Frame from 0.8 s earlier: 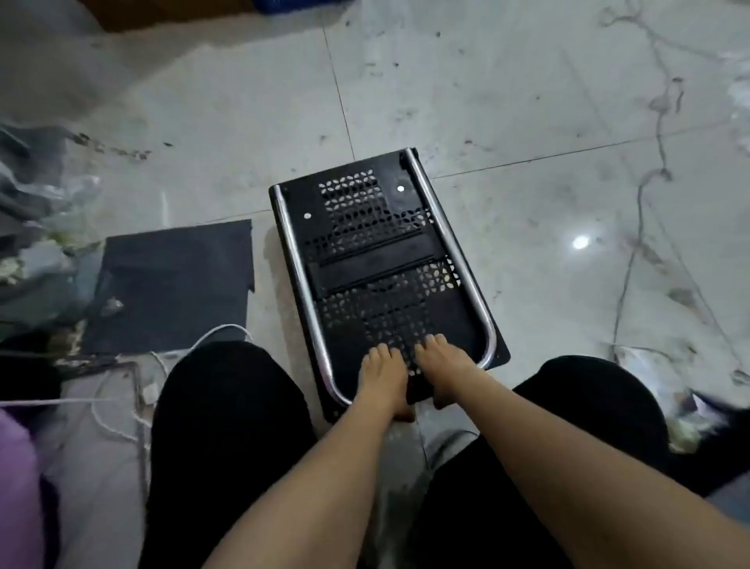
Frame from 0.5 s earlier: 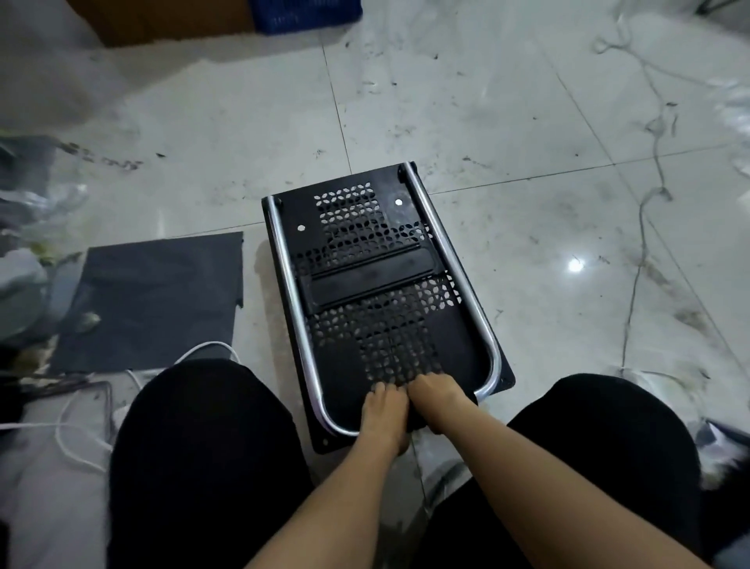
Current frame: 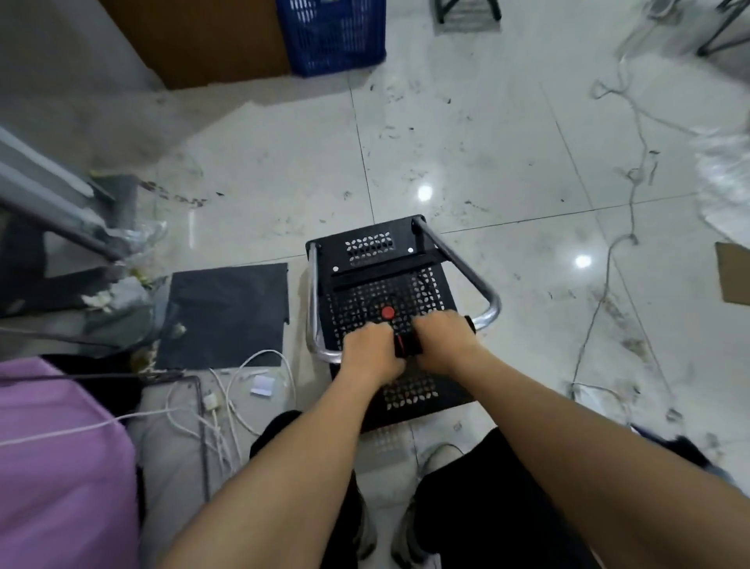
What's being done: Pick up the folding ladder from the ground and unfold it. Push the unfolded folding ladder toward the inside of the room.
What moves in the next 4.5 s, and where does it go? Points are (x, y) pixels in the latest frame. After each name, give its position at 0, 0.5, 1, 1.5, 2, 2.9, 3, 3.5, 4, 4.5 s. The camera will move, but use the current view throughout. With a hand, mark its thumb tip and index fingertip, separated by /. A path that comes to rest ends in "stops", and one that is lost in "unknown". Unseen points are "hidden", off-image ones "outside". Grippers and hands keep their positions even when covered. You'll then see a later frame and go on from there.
black folding platform cart with metal handle: (389, 317) (416, 276) (451, 302) (472, 288) (504, 267) (567, 135) (568, 99) outside outside outside
left hand: (399, 356)/(387, 345) (400, 304)/(381, 278) (460, 248)/(453, 259) (378, 227)/(381, 228) (402, 412)/(424, 403) (504, 256)/(510, 240) (507, 213)/(517, 199) (552, 37)/(546, 44) outside outside
right hand: (421, 349)/(421, 337) (351, 322)/(359, 290) (367, 272)/(371, 281) (356, 308)/(357, 320) (493, 442)/(502, 436) (587, 252)/(593, 244) (589, 211)/(593, 207) (605, 52)/(604, 58) outside outside

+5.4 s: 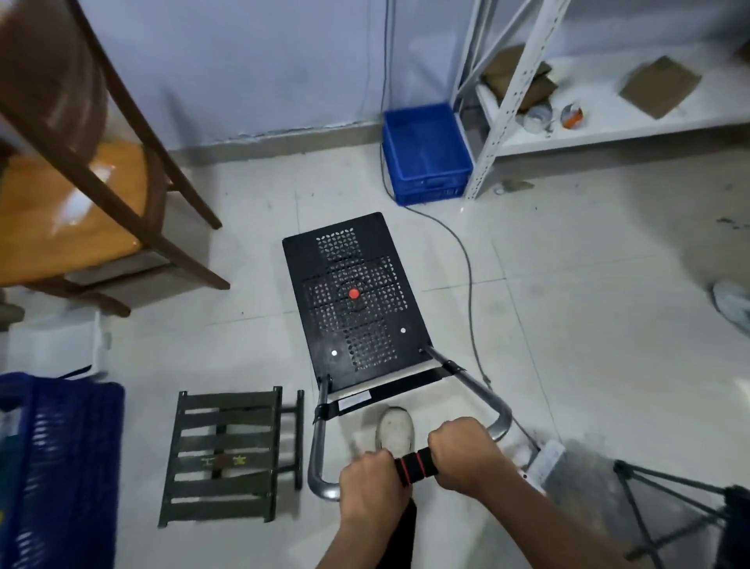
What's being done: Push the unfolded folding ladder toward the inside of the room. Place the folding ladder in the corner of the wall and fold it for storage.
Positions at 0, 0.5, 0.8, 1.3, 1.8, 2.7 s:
black folding platform cart with metal handle: (356, 303) (326, 176) (314, 126) (305, 83) (266, 70) (225, 70)
left hand: (394, 480)/(389, 475) (359, 304)/(357, 306) (391, 207)/(386, 210) (375, 109)/(372, 111) (330, 85)/(328, 89) (255, 60)/(252, 70)
right hand: (446, 460)/(447, 460) (405, 284)/(405, 279) (424, 190)/(423, 189) (393, 83)/(391, 83) (344, 62)/(340, 58) (251, 54)/(248, 53)

